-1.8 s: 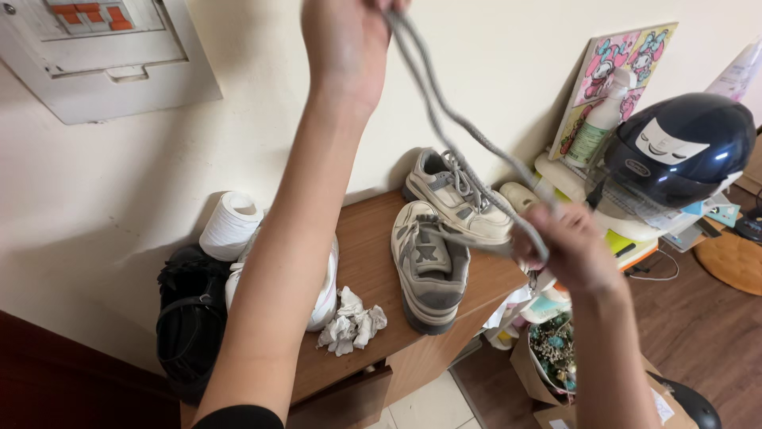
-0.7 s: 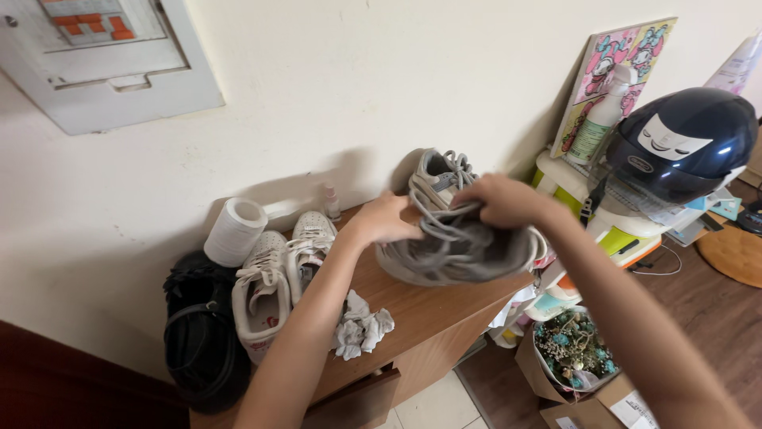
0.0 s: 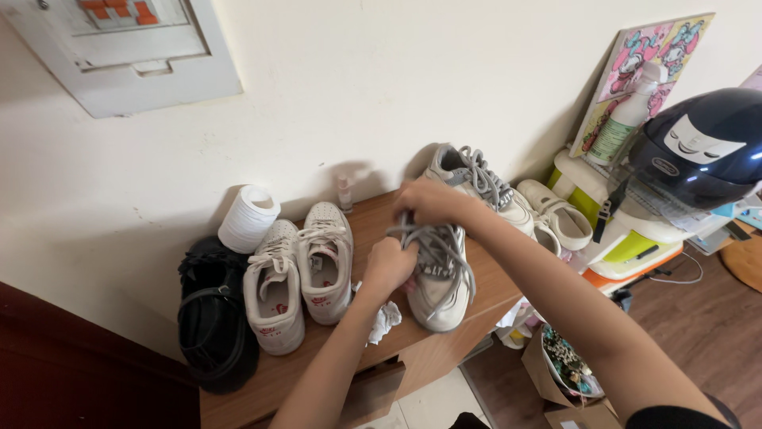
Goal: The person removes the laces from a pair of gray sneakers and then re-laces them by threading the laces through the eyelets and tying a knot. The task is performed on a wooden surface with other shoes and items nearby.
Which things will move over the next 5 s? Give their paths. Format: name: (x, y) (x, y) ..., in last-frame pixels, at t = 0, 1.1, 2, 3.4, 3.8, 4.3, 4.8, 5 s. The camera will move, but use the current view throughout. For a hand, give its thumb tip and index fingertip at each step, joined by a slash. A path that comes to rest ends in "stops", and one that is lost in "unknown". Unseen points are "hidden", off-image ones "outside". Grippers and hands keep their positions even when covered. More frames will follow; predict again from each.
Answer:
gray shoelace: (437, 244) (431, 187) (446, 163) (480, 196) (488, 208) (444, 256) (443, 259) (441, 263)
left hand: (415, 243)/(411, 267) (413, 154)/(417, 166) (493, 9)/(479, 22) (417, 208)/(410, 228) (494, 255)/(508, 253) (417, 258)/(424, 250) (417, 256)/(423, 248) (417, 252)/(423, 236)
right hand: (412, 217)/(397, 215) (440, 167)/(442, 177) (483, 166)/(471, 189) (752, 96)/(725, 99) (518, 184)/(503, 167) (445, 247)/(443, 242) (441, 250)/(439, 245) (434, 253)/(436, 248)

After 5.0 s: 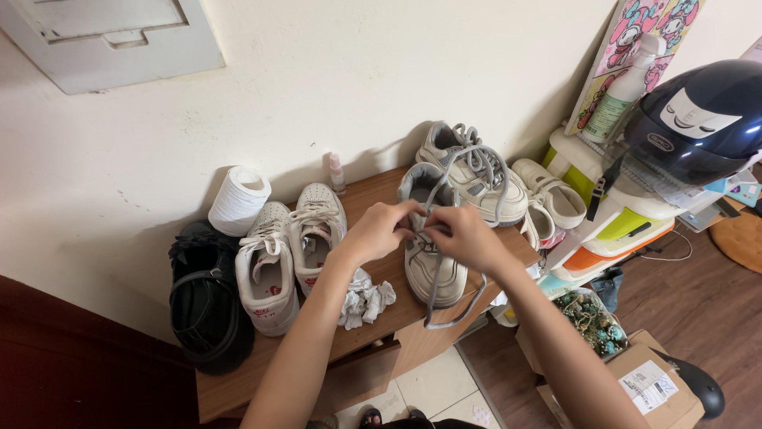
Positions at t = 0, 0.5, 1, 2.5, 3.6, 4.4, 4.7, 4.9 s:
gray shoelace: (436, 244) (437, 210) (439, 240) (448, 266) (446, 219) (426, 248) (428, 242) (450, 213)
left hand: (411, 233)/(417, 217) (411, 218)/(419, 231) (316, 117)/(321, 121) (416, 239)/(406, 231) (414, 243)/(418, 239) (417, 243)/(424, 237) (415, 241)/(422, 236) (415, 247)/(417, 242)
right hand: (428, 234)/(430, 229) (423, 237)/(418, 222) (515, 288)/(502, 282) (428, 241)/(422, 232) (495, 190)/(489, 189) (434, 237)/(430, 238) (445, 221)/(435, 219) (539, 136)/(530, 131)

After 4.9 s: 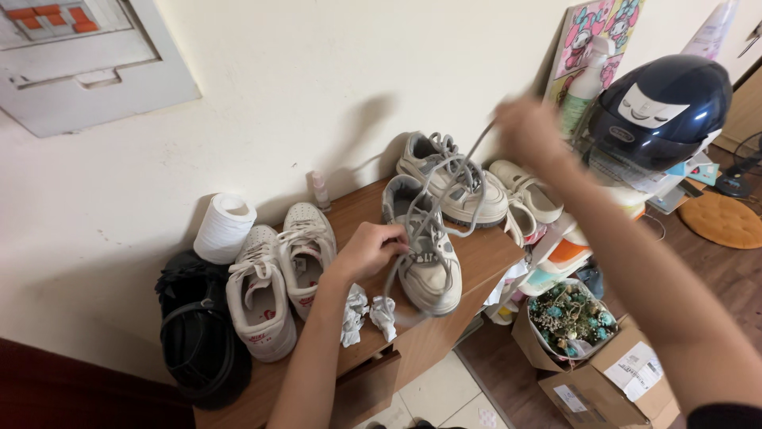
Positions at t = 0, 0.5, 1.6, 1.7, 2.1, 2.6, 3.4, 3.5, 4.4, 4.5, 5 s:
gray shoelace: (433, 211) (413, 241) (443, 195) (443, 195) (422, 198) (415, 196) (414, 205) (424, 202) (404, 203) (406, 205) (416, 199)
left hand: (403, 247)/(405, 243) (401, 245)/(406, 238) (407, 245)/(406, 239) (411, 248)/(408, 241) (417, 255)/(407, 246) (413, 256)/(409, 240) (410, 255)/(406, 243) (413, 249)/(407, 243) (415, 236)/(406, 239) (414, 234)/(405, 236) (414, 246)/(400, 241)
right hand: (506, 131)/(498, 127) (419, 231)/(409, 216) (500, 108)/(510, 111) (498, 107)/(506, 110) (411, 130)/(414, 137) (407, 228)/(424, 228) (421, 202)/(427, 211) (430, 192)/(433, 203) (415, 230)/(420, 225) (412, 216)/(420, 215) (430, 222)/(430, 230)

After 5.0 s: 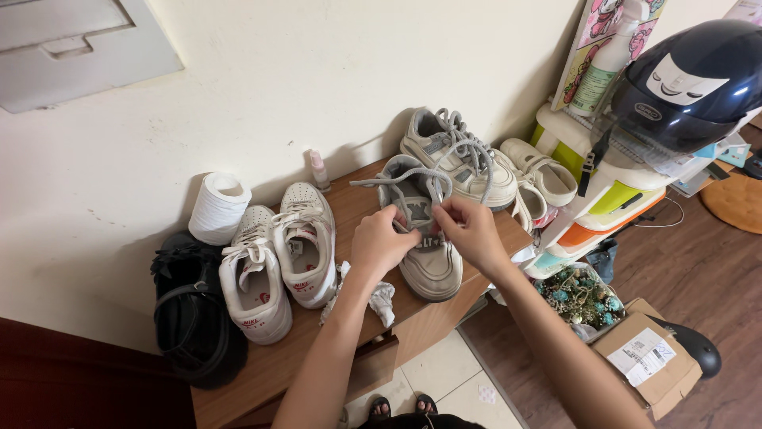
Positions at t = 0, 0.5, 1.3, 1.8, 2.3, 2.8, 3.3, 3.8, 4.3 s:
gray shoelace: (423, 185) (419, 198) (434, 192) (466, 220) (462, 239) (456, 199) (453, 202) (452, 199) (449, 198)
left hand: (418, 235)/(404, 228) (416, 234)/(411, 230) (411, 227)/(408, 232) (402, 224)/(397, 229) (405, 220)/(396, 219) (434, 234)/(422, 236) (424, 228)/(418, 235) (422, 233)/(428, 231) (416, 229)/(425, 228)
right hand: (436, 210)/(436, 218) (439, 203)/(438, 212) (467, 200)/(459, 197) outside outside (471, 228)/(466, 229) (446, 236)/(447, 234) (440, 233)/(441, 235) (437, 237)/(442, 233)

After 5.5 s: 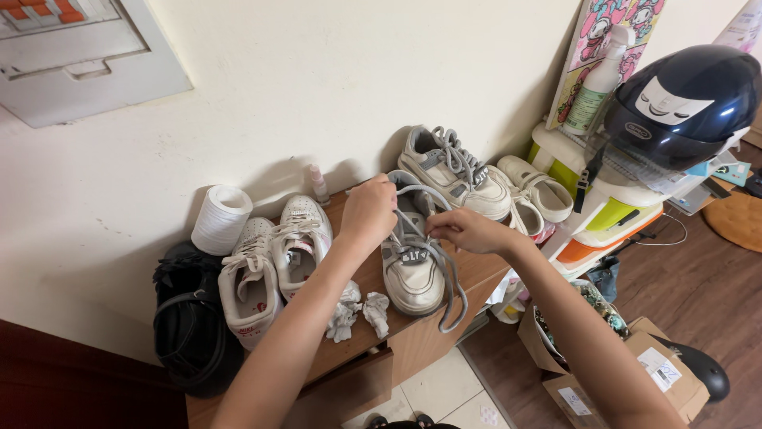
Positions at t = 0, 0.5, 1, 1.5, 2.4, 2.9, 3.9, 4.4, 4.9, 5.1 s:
gray shoelace: (431, 242) (435, 246) (404, 213) (435, 243) (432, 229) (414, 201) (449, 184) (435, 196) stops
left hand: (390, 209)/(394, 207) (406, 192)/(413, 199) (306, 80)/(312, 80) (418, 243)/(418, 236) (418, 241)/(424, 232) (385, 171)/(387, 178) (456, 163)/(459, 162) (400, 214)/(393, 212) (413, 208)/(404, 203) (406, 192)/(406, 195)
right hand: (432, 236)/(428, 240) (432, 235)/(429, 237) (431, 238)/(433, 242) (433, 238)/(431, 240) (437, 240)/(436, 246) (438, 240)/(438, 246) (424, 217)/(432, 220) (434, 212)/(427, 221) stops

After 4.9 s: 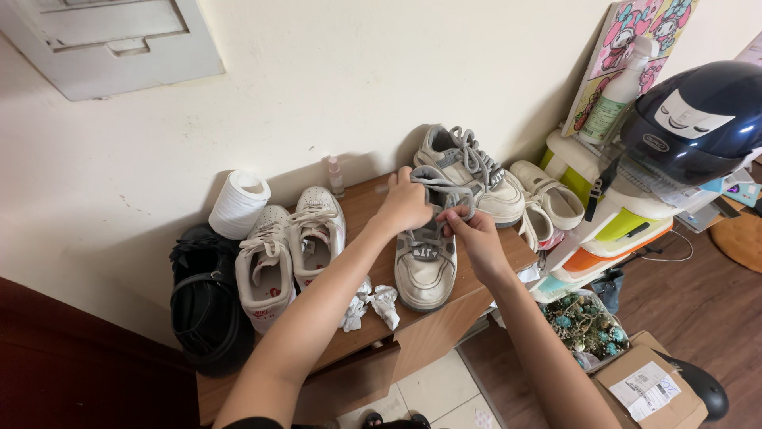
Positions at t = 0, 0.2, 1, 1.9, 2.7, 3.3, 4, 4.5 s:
gray shoelace: (449, 197) (448, 196) (450, 197) (476, 165) (440, 162) (434, 230) (380, 224) (360, 160)
left hand: (427, 209)/(419, 204) (422, 193)/(421, 195) (439, 188)/(440, 196) (495, 178)/(512, 180) (437, 109)/(450, 132) (257, 86)/(277, 104) (362, 110)/(385, 117) outside/(274, 27)
right hand: (450, 214)/(439, 221) (454, 216)/(444, 222) (449, 209)/(441, 214) (474, 76)/(469, 90) (515, 158)/(493, 163) (675, 143)/(668, 145) (442, 191)/(442, 173) (409, 227)/(408, 236)

